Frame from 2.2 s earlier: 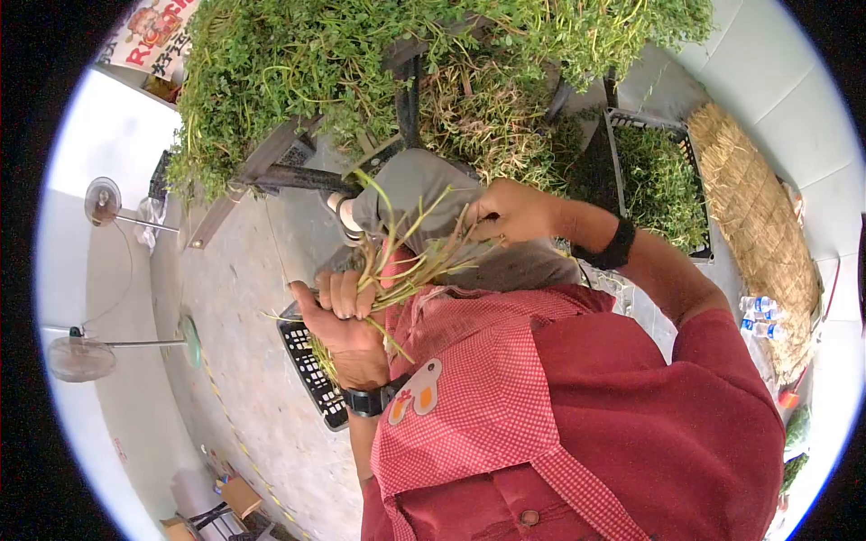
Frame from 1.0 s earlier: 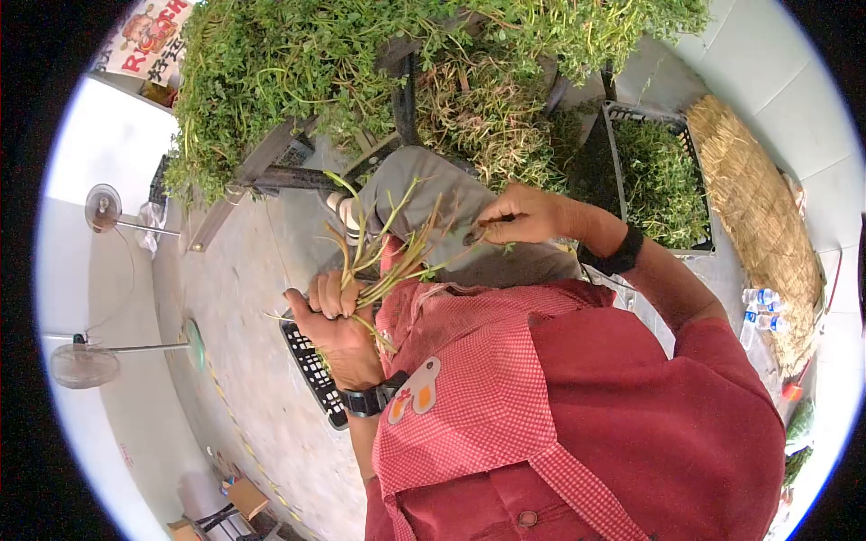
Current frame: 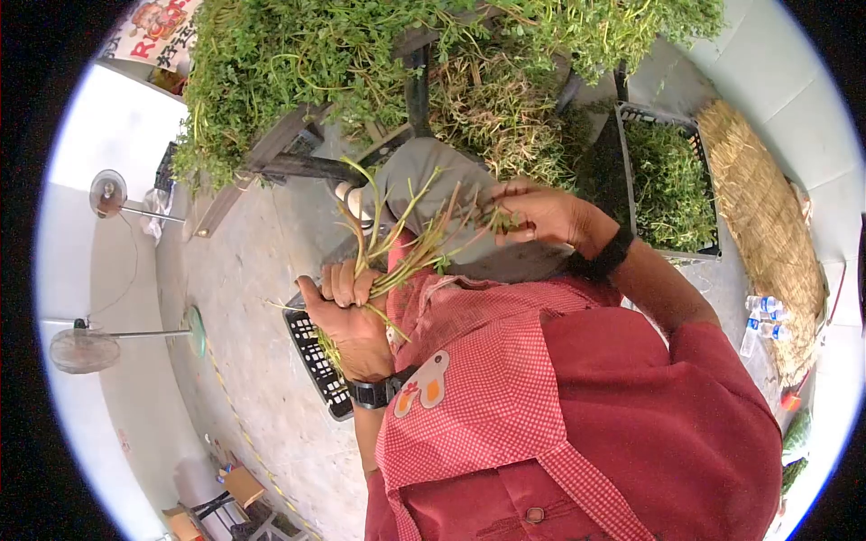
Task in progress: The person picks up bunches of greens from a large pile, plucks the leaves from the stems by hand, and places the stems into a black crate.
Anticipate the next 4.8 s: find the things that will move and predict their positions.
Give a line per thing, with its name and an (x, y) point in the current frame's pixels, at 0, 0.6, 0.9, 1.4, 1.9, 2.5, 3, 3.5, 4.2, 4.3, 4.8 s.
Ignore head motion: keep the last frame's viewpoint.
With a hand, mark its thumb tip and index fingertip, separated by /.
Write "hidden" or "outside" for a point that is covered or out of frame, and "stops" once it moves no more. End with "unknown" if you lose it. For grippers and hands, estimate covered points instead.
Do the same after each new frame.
bunch of green stems: (392, 270) (393, 271) (392, 272) (395, 283) (412, 286) (405, 289) (389, 273) (377, 273) (390, 302) (390, 303) (397, 302)
left hand: (296, 273)/(328, 299) (296, 277)/(327, 299) (291, 277)/(328, 304) (290, 279)/(323, 306) (299, 263)/(336, 295) (292, 275)/(328, 303) (284, 280)/(314, 303) (282, 288)/(312, 310) (272, 289)/(311, 315) (274, 290)/(312, 314) (280, 288)/(321, 313)
right hand: (496, 217)/(479, 212) (470, 275)/(448, 279) (458, 255)/(448, 263) (506, 187)/(506, 187) (459, 251)/(457, 258) (527, 177)/(537, 187) (519, 222)/(520, 236) (519, 252)/(507, 255) (482, 252)/(466, 245) (474, 266)/(459, 262) (473, 249)/(453, 241)

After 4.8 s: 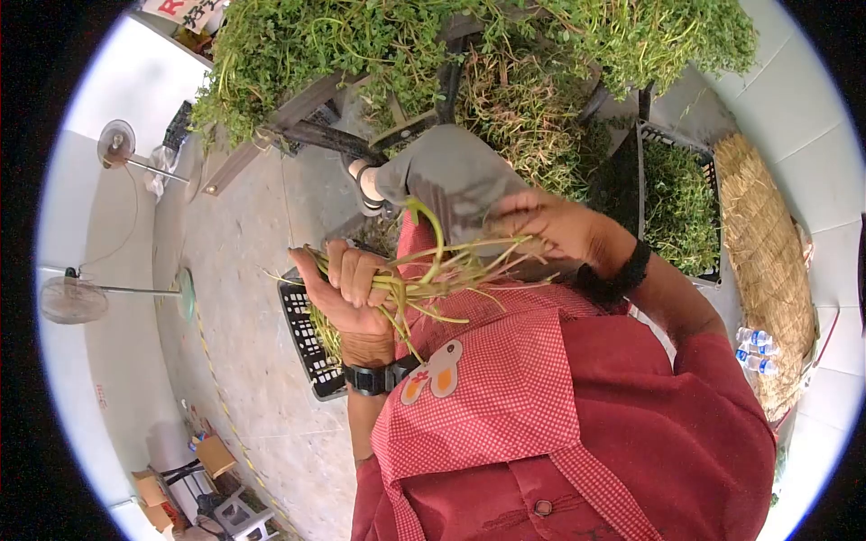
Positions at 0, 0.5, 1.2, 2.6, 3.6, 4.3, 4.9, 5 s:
bunch of green stems: (413, 281) (411, 282) (419, 260) (345, 255) (353, 264) (363, 269) (352, 270) (355, 268)
left hand: (291, 252)/(333, 283) (295, 250)/(336, 285) (312, 239)/(348, 268) (284, 248)/(287, 235) (309, 242)/(325, 243) (308, 247)/(333, 275) (286, 254)/(297, 269) (290, 251)/(299, 263)
right hand: (497, 239)/(477, 228) (488, 259)/(468, 250) (559, 157)/(561, 155) (476, 221)/(469, 218) (405, 252)/(388, 237) (391, 250)/(390, 245) (655, 110)/(657, 97) (660, 96)/(667, 75)

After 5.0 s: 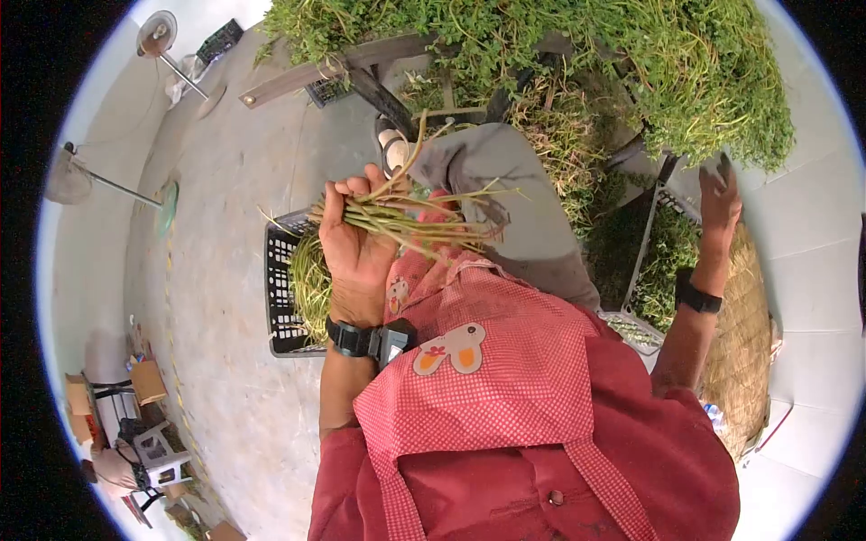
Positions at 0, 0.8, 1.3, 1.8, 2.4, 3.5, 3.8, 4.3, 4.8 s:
bunch of green stems: (395, 222) (402, 205) (406, 203) (395, 209) (408, 215) (408, 215) (405, 214) (391, 221) (396, 208)
left hand: (331, 182)/(341, 196) (338, 163)/(364, 171) (333, 173)/(357, 167) (357, 174)/(387, 176) (330, 178)/(354, 199) (326, 174)/(351, 199) (334, 170)/(363, 197) (308, 184)/(323, 205) (312, 187)/(333, 200)
right hand: (700, 168)/(711, 153) (449, 199)/(443, 240) (490, 195)/(482, 188) (433, 226)/(410, 202) (505, 192)/(504, 181) (479, 219)/(479, 199) (446, 228)/(457, 205) (649, 156)/(654, 152) (494, 245)/(486, 228)

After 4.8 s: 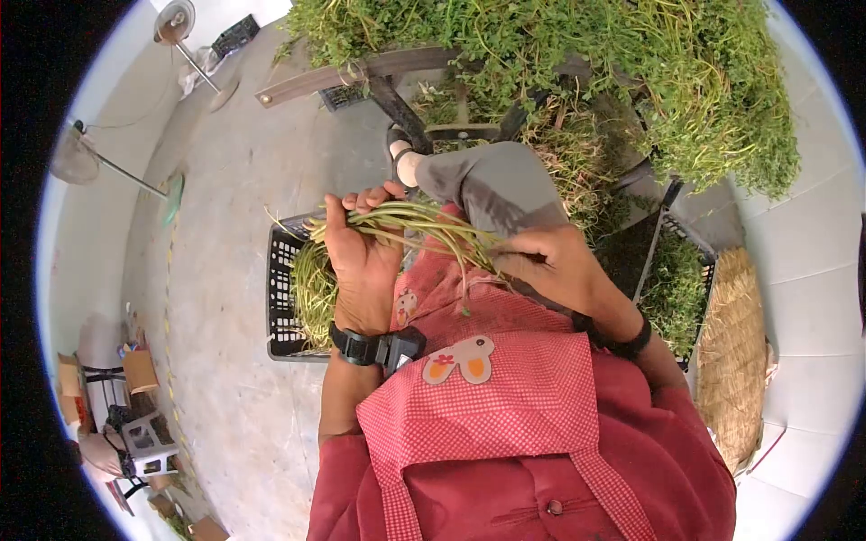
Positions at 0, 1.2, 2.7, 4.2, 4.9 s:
bunch of green stems: (413, 223) (425, 231) (347, 247) (332, 262) hidden
left hand: (328, 194)/(349, 210) (347, 195)/(367, 218) (268, 211)/(278, 230) (331, 225)/(326, 224) (429, 241)/(423, 242)
right hand: (508, 267)/(501, 249) (511, 232)/(505, 239) (511, 238)/(511, 234) (543, 181)/(544, 158) (607, 136)/(579, 141)

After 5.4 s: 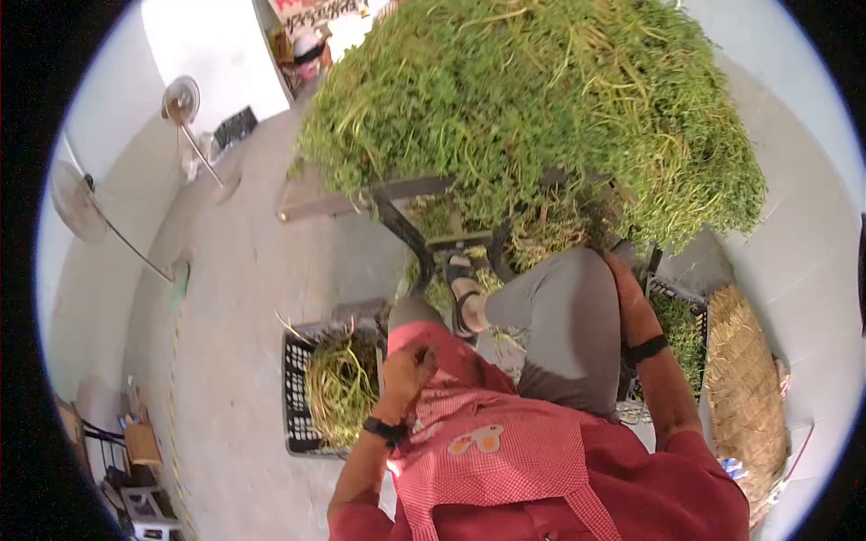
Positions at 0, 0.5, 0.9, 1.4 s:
left hand: (434, 349)/(427, 349) (442, 361)/(436, 358) (452, 361)/(453, 354) (450, 357)/(450, 356)
right hand: (604, 258)/(589, 251) (585, 135)/(575, 138) (571, 24)/(563, 36) outside/(533, 9)

